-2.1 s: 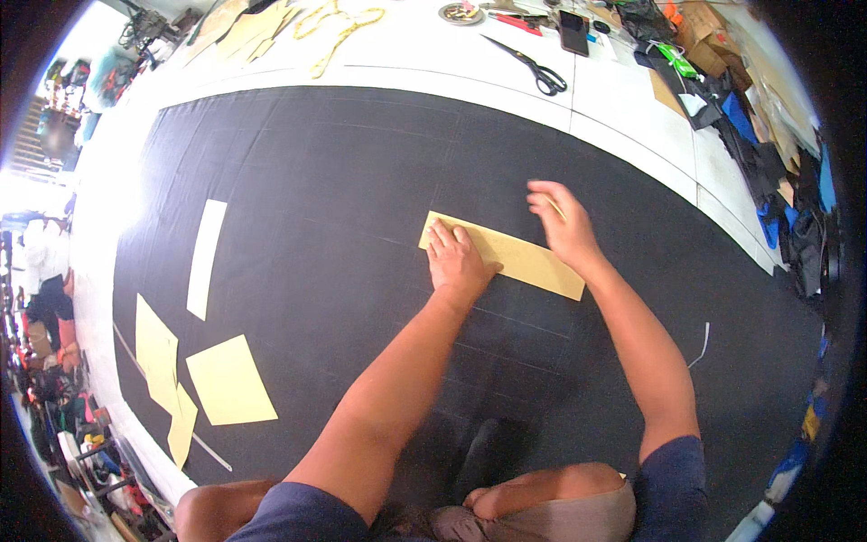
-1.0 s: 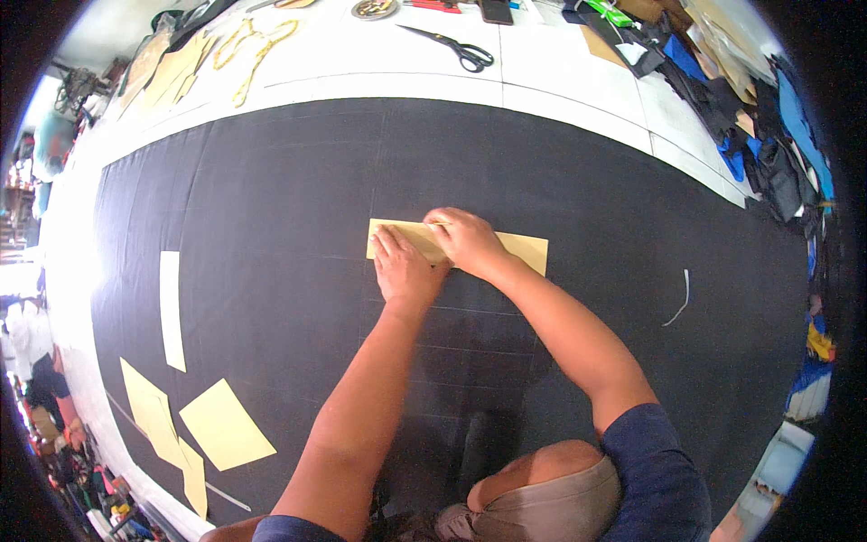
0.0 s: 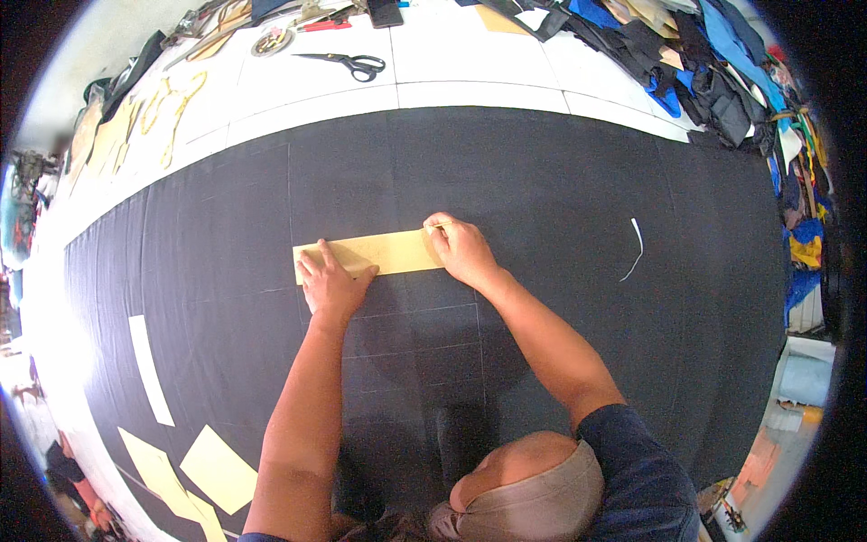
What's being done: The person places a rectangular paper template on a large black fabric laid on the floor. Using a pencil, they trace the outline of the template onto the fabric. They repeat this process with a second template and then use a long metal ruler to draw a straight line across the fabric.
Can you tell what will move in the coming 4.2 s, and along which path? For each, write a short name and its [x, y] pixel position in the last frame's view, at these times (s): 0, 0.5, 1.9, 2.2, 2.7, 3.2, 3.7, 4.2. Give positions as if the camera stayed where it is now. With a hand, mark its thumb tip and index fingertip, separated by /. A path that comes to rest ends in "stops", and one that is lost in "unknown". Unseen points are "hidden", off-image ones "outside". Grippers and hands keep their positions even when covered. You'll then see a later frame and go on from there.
long rectangular yellow paper template: [378, 255] [384, 253] [381, 258] [381, 253] [379, 218] stops
thin yellow pencil: [436, 226] [487, 223] hidden [512, 247] [498, 196] [501, 192] [506, 191] [508, 190]
left hand: [372, 271]/[316, 241] [371, 272]/[316, 240] [389, 271]/[314, 247] [389, 267]/[318, 248] [385, 231]/[323, 212] [386, 233]/[325, 211] [385, 234]/[334, 210] [387, 231]/[336, 211]
right hand: [434, 228]/[433, 224] [477, 224]/[477, 224] [479, 275]/[481, 268] [507, 258]/[498, 250] [467, 213]/[487, 205] [468, 218]/[490, 207] [476, 214]/[496, 206] [478, 214]/[493, 183]

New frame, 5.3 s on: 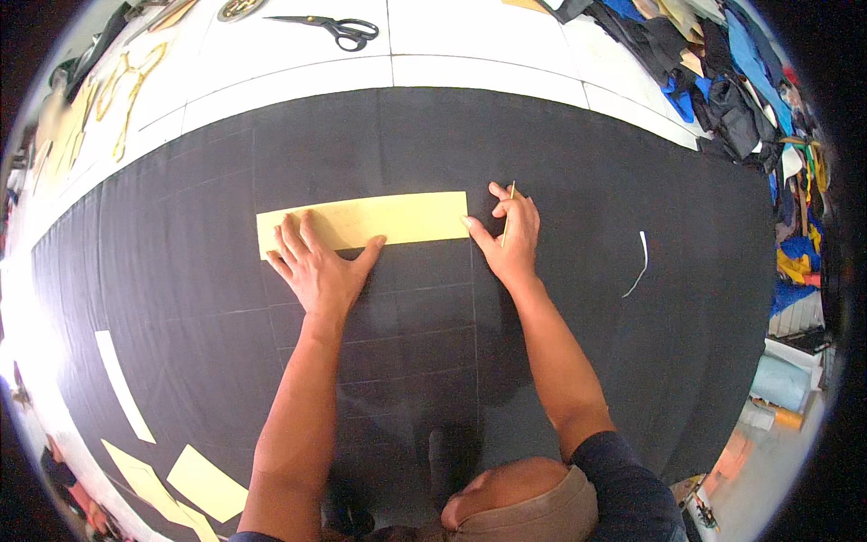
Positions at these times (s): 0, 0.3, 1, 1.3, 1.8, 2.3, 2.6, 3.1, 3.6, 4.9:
long rectangular yellow paper template: [363, 221] [361, 224] [367, 222] [363, 220] [355, 219] [365, 222] [361, 223] [362, 222] [364, 219] [356, 180]
thin yellow pencil: [509, 207] [446, 201] [278, 198] [288, 198] [340, 194] [409, 196] [475, 195] [492, 193] [468, 197] [514, 193]
left hand: [377, 242]/[299, 214] [379, 241]/[295, 213] [375, 237]/[302, 205] [381, 234]/[306, 203] [387, 236]/[299, 210] [384, 242]/[297, 207] [376, 242]/[289, 207] [373, 241]/[311, 190] [373, 243]/[309, 195] [364, 199]/[293, 176]
right hand: [470, 219]/[495, 200] [480, 176]/[474, 156] [272, 204]/[269, 202] [281, 203]/[282, 201] [328, 200]/[329, 196] [395, 197]/[396, 191] [455, 194]/[455, 189] [475, 191]/[475, 192] [470, 205]/[473, 197] [499, 212]/[496, 204]

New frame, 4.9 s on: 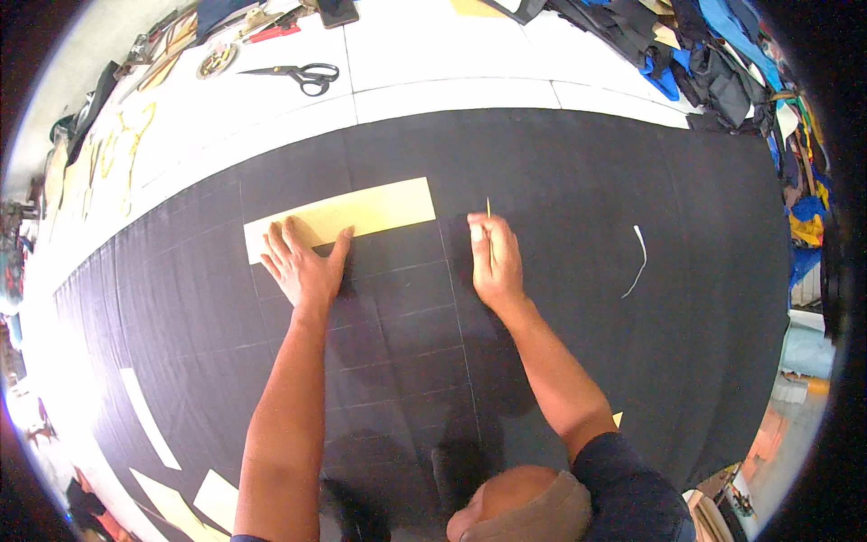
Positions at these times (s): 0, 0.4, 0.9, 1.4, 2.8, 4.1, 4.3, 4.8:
thin yellow pencil: [488, 210] [469, 167] [469, 166] [471, 165] [474, 172] [260, 204] [260, 206] [334, 189]
right hand: [474, 231]/[472, 223] [438, 194]/[455, 178] [437, 200]/[456, 178] [439, 201]/[457, 182] [437, 200]/[460, 182] [253, 208]/[255, 205] [255, 210]/[256, 209] [326, 191]/[328, 189]

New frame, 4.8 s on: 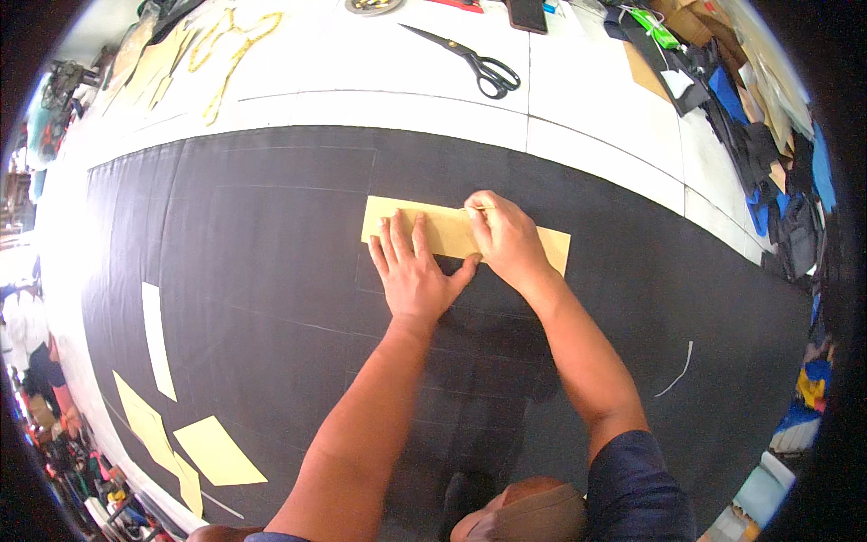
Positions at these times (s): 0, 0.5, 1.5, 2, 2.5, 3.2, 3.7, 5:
long rectangular yellow paper template: [466, 233] [460, 233] [464, 225] [467, 225] [464, 226] [469, 226] [469, 186] [470, 187]
thin yellow pencil: [480, 209] [544, 225] [570, 226] [581, 230] [558, 263] [591, 259] [590, 260] [599, 221]
left hand: [470, 258]/[415, 216] [465, 254]/[435, 206] [452, 247]/[472, 203] [505, 255]/[479, 207] [506, 258]/[478, 207] [503, 247]/[464, 201] [499, 201]/[455, 163] [474, 202]/[430, 168]
right hand: [472, 208]/[472, 205] [532, 224]/[533, 219] [566, 228]/[567, 225] [571, 229]/[573, 227] [556, 272]/[558, 267] [588, 272]/[583, 257] [581, 269]/[577, 262] [567, 224]/[585, 217]

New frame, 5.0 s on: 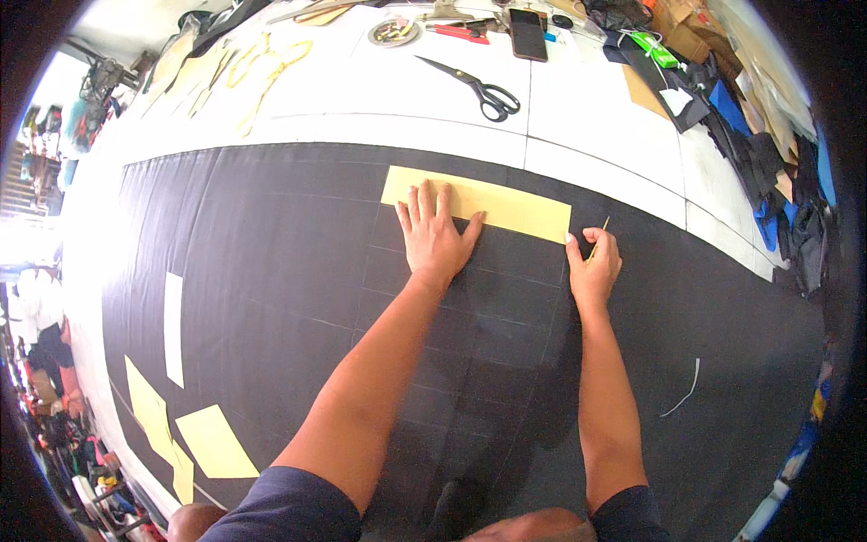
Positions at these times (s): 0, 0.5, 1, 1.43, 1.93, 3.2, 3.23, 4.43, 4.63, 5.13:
thin yellow pencil: [600, 236] [601, 235] [597, 235] [575, 193] [407, 159] [568, 200] [568, 199] [566, 214] [566, 227] [608, 258]
left hand: [479, 215]/[440, 184] [479, 216]/[438, 187] [482, 219]/[435, 184] [481, 223]/[435, 188] [474, 228]/[438, 186] [484, 228]/[450, 183] [484, 226]/[451, 182] [525, 225]/[487, 180] stops
right hand: [570, 239]/[587, 232] [571, 239]/[588, 234] [565, 238]/[585, 231] [569, 187]/[559, 185] [401, 159]/[402, 160] [558, 200]/[556, 201] [556, 199]/[554, 199] [566, 221]/[569, 219] [565, 232]/[569, 228] [591, 261]/[589, 251]

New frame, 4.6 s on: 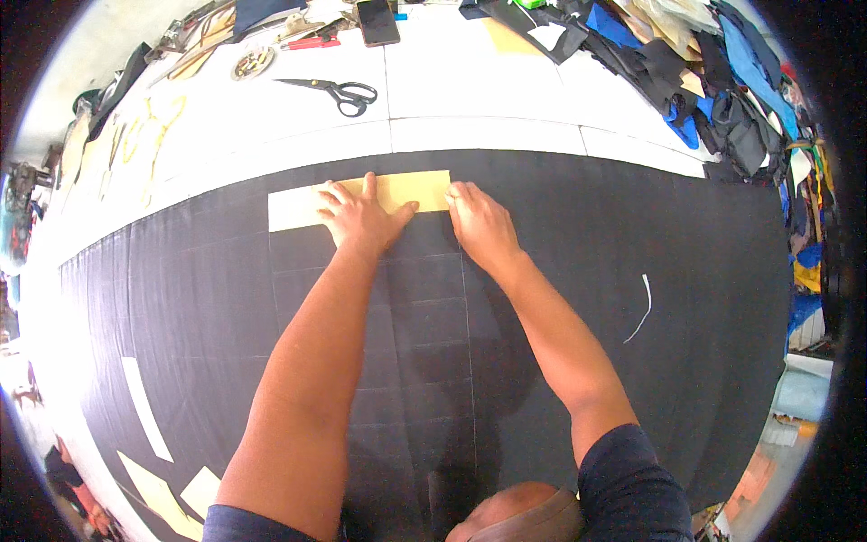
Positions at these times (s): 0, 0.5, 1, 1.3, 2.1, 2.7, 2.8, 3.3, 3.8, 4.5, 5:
long rectangular yellow paper template: [360, 196] [363, 196] [245, 300] [225, 323] [224, 333] [174, 390] [174, 389] [168, 396] [158, 400] stops
thin yellow pencil: [451, 194] [504, 209] [502, 216] [499, 215] [246, 330] [204, 393] stops
left hand: [415, 207]/[366, 176] [412, 202]/[366, 174] [253, 310]/[222, 312] [192, 376]/[179, 362] [233, 462]/[218, 464] [232, 454]/[213, 447] [232, 454]/[212, 446] [230, 451]/[210, 439] [231, 450]/[212, 440] [222, 447]/[204, 439] [221, 447]/[203, 438]
right hand: [451, 200]/[455, 195] [487, 218]/[482, 209] [477, 234]/[477, 228] [481, 234]/[483, 223] [258, 359]/[247, 342] [212, 407]/[200, 396] stops

